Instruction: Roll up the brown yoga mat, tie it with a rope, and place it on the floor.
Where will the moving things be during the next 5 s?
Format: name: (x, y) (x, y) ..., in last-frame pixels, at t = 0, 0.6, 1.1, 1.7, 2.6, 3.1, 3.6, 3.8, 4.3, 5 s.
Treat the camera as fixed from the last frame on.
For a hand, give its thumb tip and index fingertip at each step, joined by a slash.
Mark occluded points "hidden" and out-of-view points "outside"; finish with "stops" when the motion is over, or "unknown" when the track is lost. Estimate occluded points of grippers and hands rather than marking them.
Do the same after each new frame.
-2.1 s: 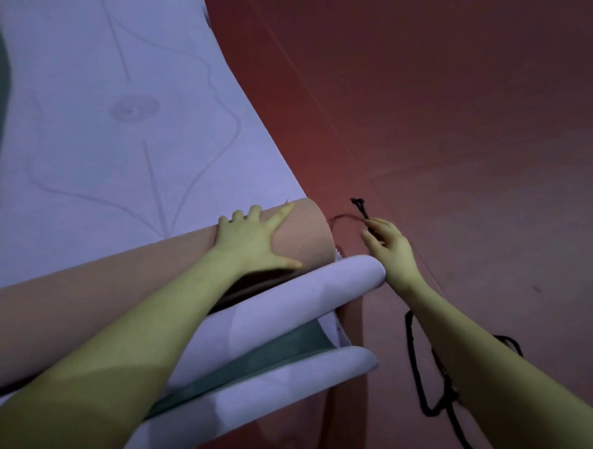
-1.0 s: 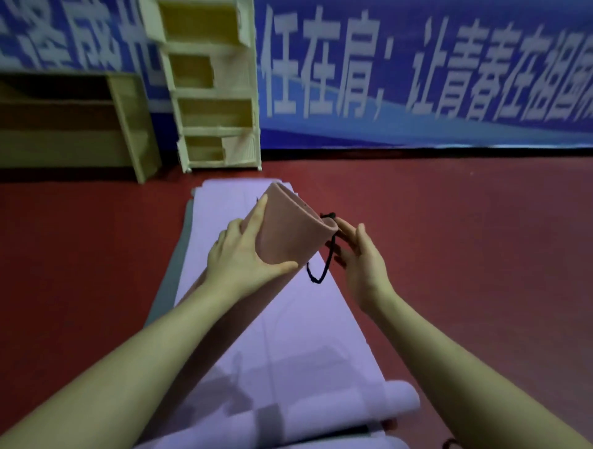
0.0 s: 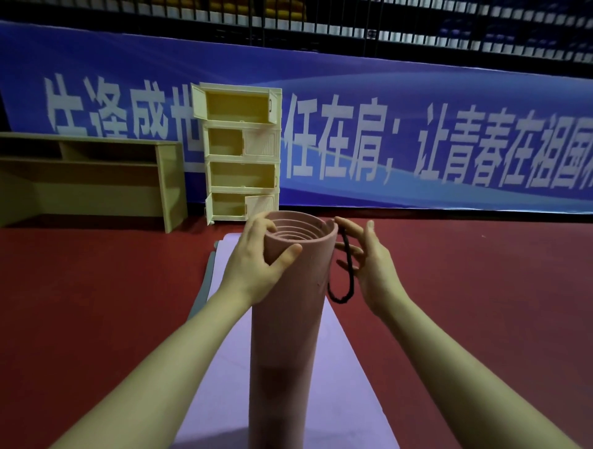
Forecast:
brown rolled yoga mat: (285, 329) (280, 338) (272, 352) (274, 333) (270, 325) (268, 334) (272, 337) stops
black rope loop: (345, 267) (323, 245) (307, 244) (303, 228) (313, 281) (294, 258) (284, 269) (282, 267) (279, 259) (283, 282)
left hand: (299, 243)/(280, 229) (265, 244)/(269, 230) (261, 257)/(267, 239) (270, 242)/(272, 236) (264, 239)/(267, 231) (290, 271)/(268, 227) (247, 239)/(254, 235) (239, 232)/(246, 229) (226, 223)/(236, 226) (220, 258)/(229, 259)
right hand: (361, 221)/(332, 219) (314, 253)/(311, 235) (305, 256)/(301, 236) (312, 245)/(304, 232) (291, 234)/(275, 226) (272, 245)/(304, 211) (316, 235)/(310, 231) (314, 245)/(310, 241) (331, 233)/(328, 236) (341, 261)/(337, 260)

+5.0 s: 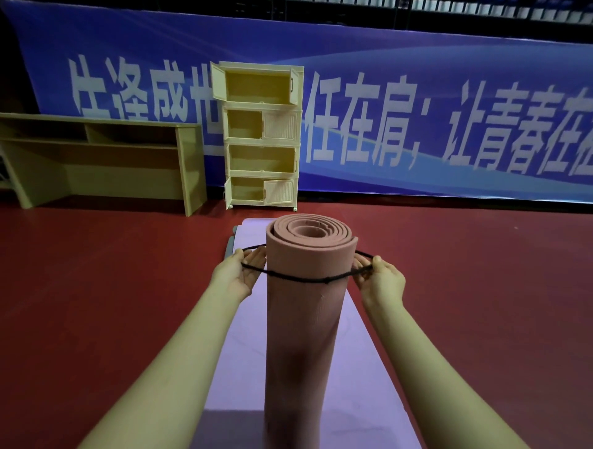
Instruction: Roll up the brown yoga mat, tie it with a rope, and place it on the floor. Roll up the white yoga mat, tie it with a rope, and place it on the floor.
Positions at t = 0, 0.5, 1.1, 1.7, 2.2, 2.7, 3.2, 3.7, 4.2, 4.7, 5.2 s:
brown rolled yoga mat: (302, 329) (302, 329) (302, 329) (332, 316) (346, 305) (231, 325) outside outside outside outside outside
black rope loop: (309, 278) (298, 323) (298, 359) (319, 322) (315, 308) (244, 254) (126, 337) (61, 448) outside outside outside
left hand: (242, 250)/(252, 251) (248, 283)/(255, 289) (262, 320)/(264, 328) (288, 312)/(305, 306) (334, 340)/(300, 287) (250, 318)/(208, 233) (87, 436)/(44, 345) outside outside outside/(28, 422) (213, 386)/(206, 356)
right hand: (373, 258)/(369, 257) (352, 306)/(351, 299) (345, 348)/(343, 340) (382, 324)/(351, 315) (386, 312)/(352, 307) (275, 286)/(299, 261) (111, 386)/(135, 325) (65, 446)/(62, 412) outside (111, 412)/(110, 390) (250, 382)/(247, 361)

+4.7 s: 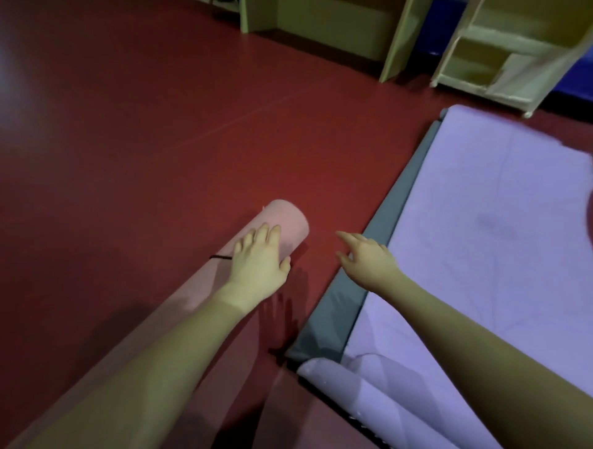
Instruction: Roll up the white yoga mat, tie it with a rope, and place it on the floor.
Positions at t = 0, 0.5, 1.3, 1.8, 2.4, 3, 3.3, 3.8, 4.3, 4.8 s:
white (pale lavender) yoga mat with line pattern: (491, 236) (491, 236) (486, 284) (480, 288) (467, 294) (462, 307) (459, 314) (457, 321) (457, 318) (457, 313)
left hand: (287, 253)/(275, 219) (483, 297)/(476, 254) (471, 400)/(460, 389) outside/(464, 405) (443, 428)/(439, 394) (402, 440)/(413, 402) (398, 444)/(406, 405) (431, 436)/(419, 413) (431, 414)/(433, 401) (426, 415)/(423, 388)
right hand: (337, 250)/(335, 228) (537, 323)/(529, 291) (544, 445)/(550, 433) outside outside outside outside outside outside outside/(510, 447)

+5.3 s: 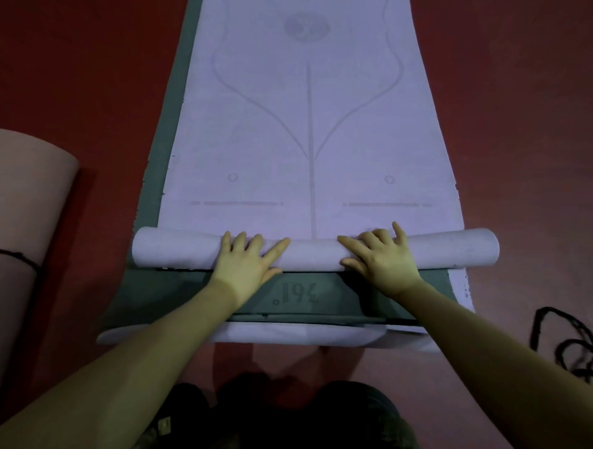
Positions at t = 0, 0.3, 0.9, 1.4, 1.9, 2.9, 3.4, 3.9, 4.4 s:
white (pale lavender) yoga mat with line pattern: (310, 144) (311, 139) (311, 124) (312, 116) (312, 102) (310, 79) (310, 107) (312, 135) (306, 124)
left hand: (278, 266)/(277, 243) (279, 255)/(277, 238) (287, 229)/(286, 201) (301, 209)/(296, 186) (305, 199)/(304, 173) (300, 182)/(303, 143) (301, 224)/(305, 187) (299, 272)/(304, 228) (290, 247)/(290, 215)
right hand: (343, 249)/(347, 233) (345, 256)/(346, 233) (345, 242)/(342, 217) (345, 220)/(342, 199) (339, 199)/(338, 184) (338, 199)/(337, 162) (337, 225)/(337, 200) (337, 274)/(337, 239) (330, 236)/(327, 205)

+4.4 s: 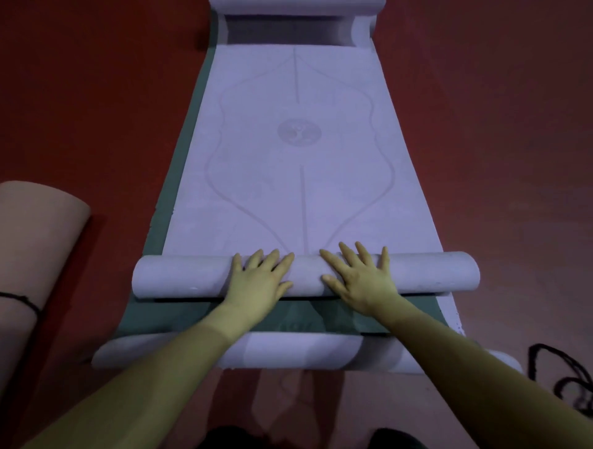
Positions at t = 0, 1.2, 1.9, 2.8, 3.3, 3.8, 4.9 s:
white (pale lavender) yoga mat with line pattern: (302, 176) (303, 156) (305, 150) (314, 189) (313, 182) (311, 173) (309, 147)
left hand: (289, 287)/(288, 256) (297, 235)/(294, 197) (293, 229)/(298, 190) (299, 291)/(306, 245) (296, 263)/(290, 241) (296, 245)/(291, 223) (297, 219)/(297, 172)
right hand: (326, 275)/(323, 247) (324, 247)/(333, 212) (334, 241)/(330, 210) (340, 291)/(341, 255) (336, 262)/(337, 239) (326, 235)/(329, 218) (329, 233)/(326, 187)

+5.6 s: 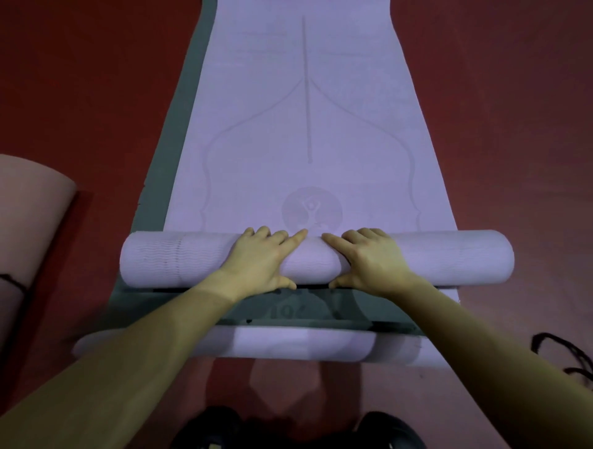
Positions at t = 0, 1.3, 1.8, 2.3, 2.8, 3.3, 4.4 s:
white (pale lavender) yoga mat with line pattern: (310, 171) (310, 155) (310, 133) (310, 123) (311, 148) (313, 178) (311, 138)
left hand: (295, 284)/(302, 225) (302, 239)/(293, 216) (315, 207)/(305, 170) (304, 206)/(302, 148) (299, 254)/(297, 197) (308, 290)/(307, 225) (305, 204)/(300, 169)
right hand: (334, 296)/(332, 242) (328, 211)/(330, 189) (325, 216)/(337, 173) (336, 219)/(336, 163) (339, 251)/(342, 198) (336, 294)/(335, 235) (331, 218)/(337, 192)

